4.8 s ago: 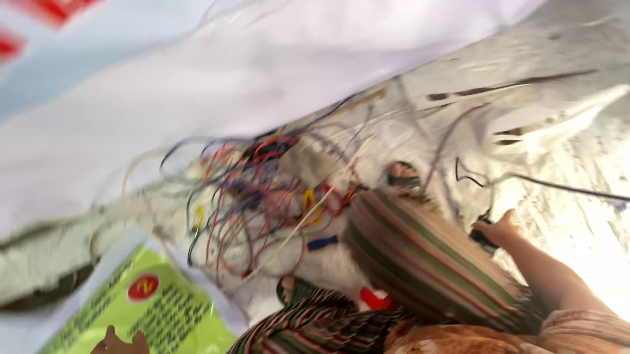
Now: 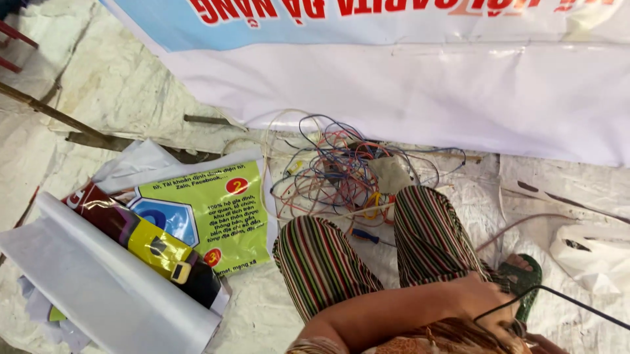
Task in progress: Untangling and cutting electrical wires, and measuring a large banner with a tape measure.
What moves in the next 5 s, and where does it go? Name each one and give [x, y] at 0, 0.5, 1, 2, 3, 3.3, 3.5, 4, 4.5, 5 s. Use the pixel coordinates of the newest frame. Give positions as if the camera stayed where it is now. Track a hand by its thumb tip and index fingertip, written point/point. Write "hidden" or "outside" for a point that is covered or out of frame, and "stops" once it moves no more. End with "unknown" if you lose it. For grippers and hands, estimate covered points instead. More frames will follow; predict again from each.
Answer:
blue-handled screwdriver: [360, 234] [360, 234] [371, 236] [380, 237] [343, 223] [348, 234] [348, 234] [347, 238] [346, 243] [344, 250]
grey cloth rag: [392, 174] [392, 174] [392, 174] [405, 160] [424, 213] [428, 227] [418, 225] [402, 231] [389, 236] [394, 235]
black tape measure: hidden [418, 222] [418, 222] [418, 222] [418, 222] [408, 223] [400, 223] [381, 225] [361, 227] [368, 250]
left hand: [511, 342]/[490, 328] [204, 339]/[226, 272] [329, 212]/[330, 181] [381, 232]/[378, 229] [354, 207]/[350, 215] [353, 216]/[353, 217] [353, 217]/[354, 217] [351, 221]/[347, 220] [351, 222]/[343, 221] [342, 230]/[343, 238]

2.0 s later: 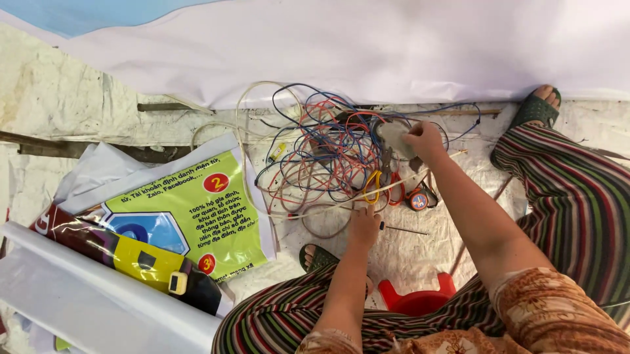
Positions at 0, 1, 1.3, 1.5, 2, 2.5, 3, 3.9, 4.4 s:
scissors with yellow and red handles: [382, 175] [382, 175] [382, 175] [382, 175] [382, 175] [382, 175] [382, 175] [360, 152] [361, 168]
blue-handled screwdriver: [376, 225] [333, 218] [340, 226] [341, 227] [340, 229] [339, 234] [338, 242] [334, 223] [343, 236]
grey cloth rag: [397, 138] [424, 192] [428, 215] [418, 214] [400, 217] [385, 230] [391, 225] [388, 195] [374, 184]
black tape measure: [419, 201] [419, 201] [407, 205] [399, 208] [377, 216] [353, 225] [363, 252] stops
left hand: [376, 224]/[373, 221] [342, 202]/[340, 211] [343, 210]/[343, 209] [343, 211]/[345, 210] [342, 214]/[337, 212] [342, 216]/[333, 213] [333, 225]/[335, 234] [327, 199]/[330, 204] [342, 206]/[339, 209]
right hand: [405, 136]/[410, 132] [413, 178]/[420, 171] [399, 226]/[407, 201] [392, 227]/[386, 204] [396, 194]/[398, 186] [351, 210]/[361, 210] [378, 201]/[395, 193] [372, 162]/[372, 162] [362, 167]/[364, 153]

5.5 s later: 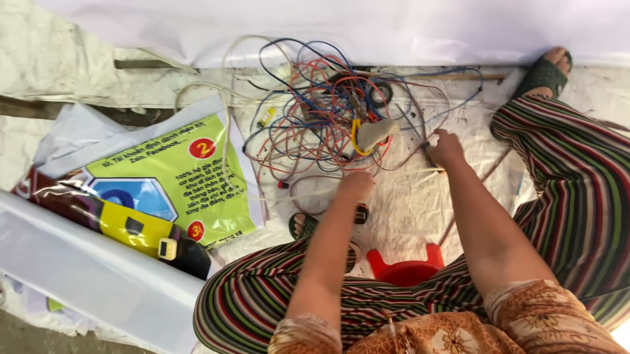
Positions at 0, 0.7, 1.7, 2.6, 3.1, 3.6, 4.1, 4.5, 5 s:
scissors with yellow and red handles: [361, 123] [361, 123] [361, 123] [361, 123] [353, 114] [346, 85] [281, 151] [282, 132] [280, 129]
grey cloth rag: [376, 133] [376, 133] [376, 133] [385, 95] [388, 107] stops
black tape measure: [360, 213] [360, 213] [351, 209] [332, 154] stops
white electrical cable: [394, 171] [320, 132] [137, 201] [158, 194] [217, 174] [216, 138] [196, 122] [195, 119] [206, 156]
left hand: [369, 183]/[368, 184] [318, 171]/[310, 151] [166, 222]/[175, 197] [185, 214]/[189, 192] [228, 194]/[234, 174] [227, 157]/[223, 133] [209, 136]/[211, 123] [214, 135]/[208, 113] [229, 151]/[230, 135]
right hand: [425, 147]/[434, 131] [342, 97]/[335, 99] [361, 220]/[344, 201] [381, 127]/[397, 98] [356, 146]/[362, 115] [332, 127]/[347, 95] [262, 182]/[254, 109] [287, 157]/[257, 101] [293, 152]/[268, 105]

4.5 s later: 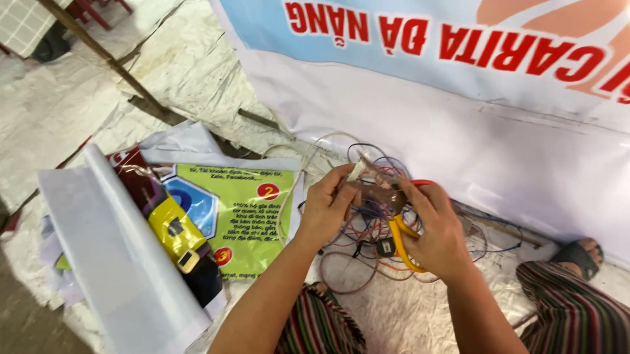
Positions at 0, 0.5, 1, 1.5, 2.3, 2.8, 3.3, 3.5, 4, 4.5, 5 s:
scissors with yellow and red handles: [397, 205] [388, 202] [384, 205] [385, 205] [384, 207] [428, 198] [426, 200] [423, 199] [394, 213] [375, 208] [377, 210]
white electrical cable: [356, 171] [350, 196] [350, 199] [351, 198] [351, 202] [375, 217] [383, 225] [385, 225] [359, 201] [344, 202] [343, 208]
left hand: [353, 186]/[356, 172] [359, 200]/[363, 191] [353, 204]/[358, 195] [353, 203]/[359, 195] [351, 204]/[357, 203] [368, 219]/[375, 205] [381, 230]/[379, 223] [381, 230]/[382, 223] [357, 208]/[354, 203] [349, 202]/[342, 203] [351, 206]/[342, 207]
right hand: [391, 223]/[398, 178] [389, 223]/[397, 184] [389, 222]/[392, 187] [386, 220]/[390, 185] [390, 221]/[389, 190] [401, 217]/[414, 184] [395, 217]/[404, 206] [396, 219]/[404, 212] [384, 234]/[399, 185] [375, 237]/[379, 196] [376, 237]/[380, 199]

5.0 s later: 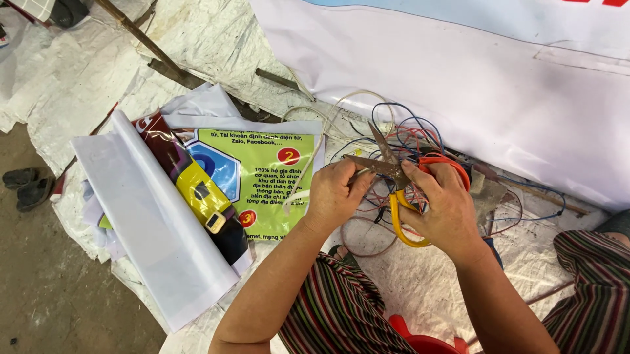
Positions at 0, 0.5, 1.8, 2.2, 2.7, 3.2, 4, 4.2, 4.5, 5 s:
scissors with yellow and red handles: [400, 176] [398, 175] [452, 161] [410, 169] [400, 173] [395, 174] [396, 173] [395, 174] [391, 176] [389, 178]
white electrical cable: [362, 174] [364, 166] [402, 173] [368, 161] [359, 169] [354, 166] [354, 165] [354, 166] [350, 167] [349, 168]
left hand: [371, 171]/[361, 173] [366, 170]/[362, 169] [391, 178]/[390, 174] [368, 162]/[368, 156] [360, 165]/[361, 161] [360, 166]/[361, 165] [358, 168]/[364, 154] [358, 167]/[365, 154] [358, 167]/[364, 162] [357, 170]/[362, 165]
right hand: [398, 204]/[404, 163] [401, 195]/[399, 164] [427, 183]/[442, 150] [407, 193]/[419, 155] [399, 194]/[405, 157] [398, 194]/[400, 160] [395, 196]/[401, 159] [395, 196]/[399, 159] [392, 197]/[394, 160] [390, 205]/[394, 164]

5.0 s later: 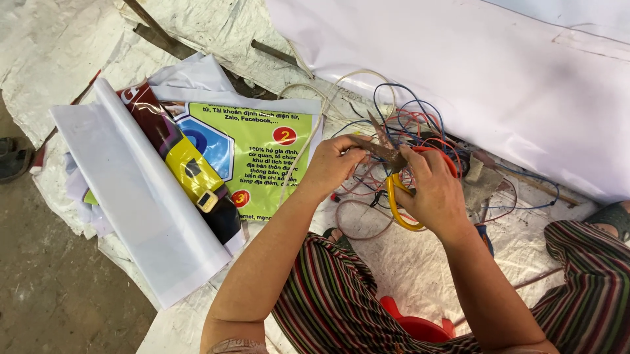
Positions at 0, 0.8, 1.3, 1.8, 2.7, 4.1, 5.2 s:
scissors with yellow and red handles: [396, 161] [392, 163] [402, 164] [399, 159] [400, 159] [449, 214] [501, 55]
white electrical cable: [354, 149] [353, 151] [356, 152] [360, 149] [362, 147] hidden [411, 71]
right hand: [395, 189]/[403, 147] [394, 184]/[396, 151] [396, 184]/[403, 151] [400, 190]/[406, 139] [400, 184]/[402, 137] [431, 197]/[434, 187] [474, 99]/[505, 23]

